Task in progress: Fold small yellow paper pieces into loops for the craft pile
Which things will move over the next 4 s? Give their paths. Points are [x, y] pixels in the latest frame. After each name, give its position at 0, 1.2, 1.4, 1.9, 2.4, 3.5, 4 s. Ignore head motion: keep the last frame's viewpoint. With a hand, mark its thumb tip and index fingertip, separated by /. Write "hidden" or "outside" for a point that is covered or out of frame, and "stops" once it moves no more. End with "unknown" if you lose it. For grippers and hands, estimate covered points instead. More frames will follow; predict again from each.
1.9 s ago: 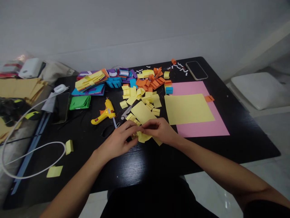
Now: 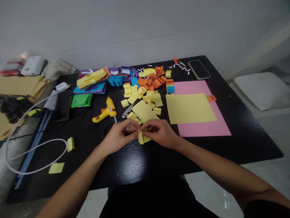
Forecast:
left hand: [141, 132]/[140, 129] [140, 134]/[141, 131] [137, 137]/[145, 130] [139, 135]/[143, 131] [139, 134]/[142, 131] [140, 135]/[142, 132] [140, 137]/[142, 136]
right hand: [142, 132]/[139, 132] [141, 135]/[142, 133] [141, 134]/[144, 129] [141, 133]/[143, 126] [141, 132]/[143, 127] [141, 133]/[142, 127] [141, 138]/[141, 132]

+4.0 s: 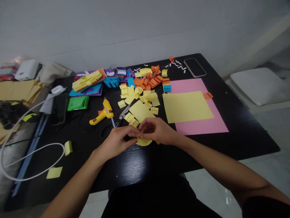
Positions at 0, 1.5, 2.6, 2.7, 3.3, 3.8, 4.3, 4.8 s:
folded yellow paper piece: [142, 139] [136, 132] [134, 134] stops
left hand: [138, 138]/[140, 136] [140, 129]/[136, 130] [136, 126]/[135, 131] [136, 126]/[134, 131] [136, 126]/[134, 131] stops
right hand: [138, 139]/[139, 132] [140, 130]/[139, 127] stops

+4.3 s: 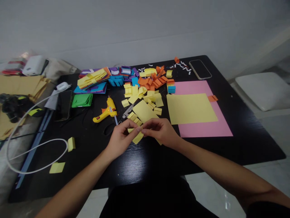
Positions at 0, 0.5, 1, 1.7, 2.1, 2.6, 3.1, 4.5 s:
folded yellow paper piece: [137, 134] [138, 134] [138, 134] [139, 135] [142, 133] [140, 129] [141, 130] [142, 132]
left hand: [140, 127]/[138, 130] [138, 127]/[138, 129] [139, 128]/[140, 129] [141, 127]/[140, 129] [139, 127]/[138, 129] [137, 122]/[136, 125] [137, 133]/[138, 130] [140, 130]/[135, 133]

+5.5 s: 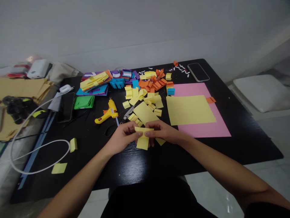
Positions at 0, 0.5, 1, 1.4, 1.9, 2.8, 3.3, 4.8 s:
folded yellow paper piece: [143, 136] [144, 138] [142, 133] [142, 129] [143, 129] [141, 128] [141, 126] [139, 125]
left hand: [144, 133]/[139, 136] [145, 136]/[138, 137] [143, 131]/[137, 131] [141, 127]/[136, 126] [141, 127]/[138, 124] [141, 130]/[142, 127] [134, 127]/[140, 127] [140, 125]/[136, 130]
right hand: [144, 135]/[146, 137] [145, 139]/[147, 140] [143, 136]/[146, 129] [143, 133]/[145, 126] [143, 130]/[145, 126] [143, 130]/[145, 126] [142, 130]/[146, 130] [143, 128]/[144, 129]

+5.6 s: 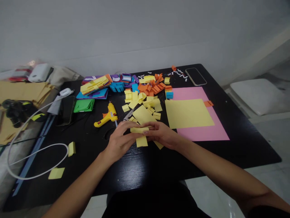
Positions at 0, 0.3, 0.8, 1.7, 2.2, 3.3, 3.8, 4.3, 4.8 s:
left hand: [138, 136]/[145, 137] [132, 128]/[133, 123] [139, 130]/[137, 138] [140, 132]/[139, 130] [138, 131]/[139, 131] [137, 128]/[137, 130] [141, 134]/[138, 135] [140, 131]/[139, 129] [137, 131]/[140, 132]
right hand: [142, 134]/[141, 127] [143, 130]/[144, 125] [141, 136]/[141, 129] [141, 132]/[142, 130] [145, 130]/[142, 131] [142, 130]/[144, 125] [142, 132]/[146, 124] [141, 134]/[142, 130] [144, 131]/[143, 131]

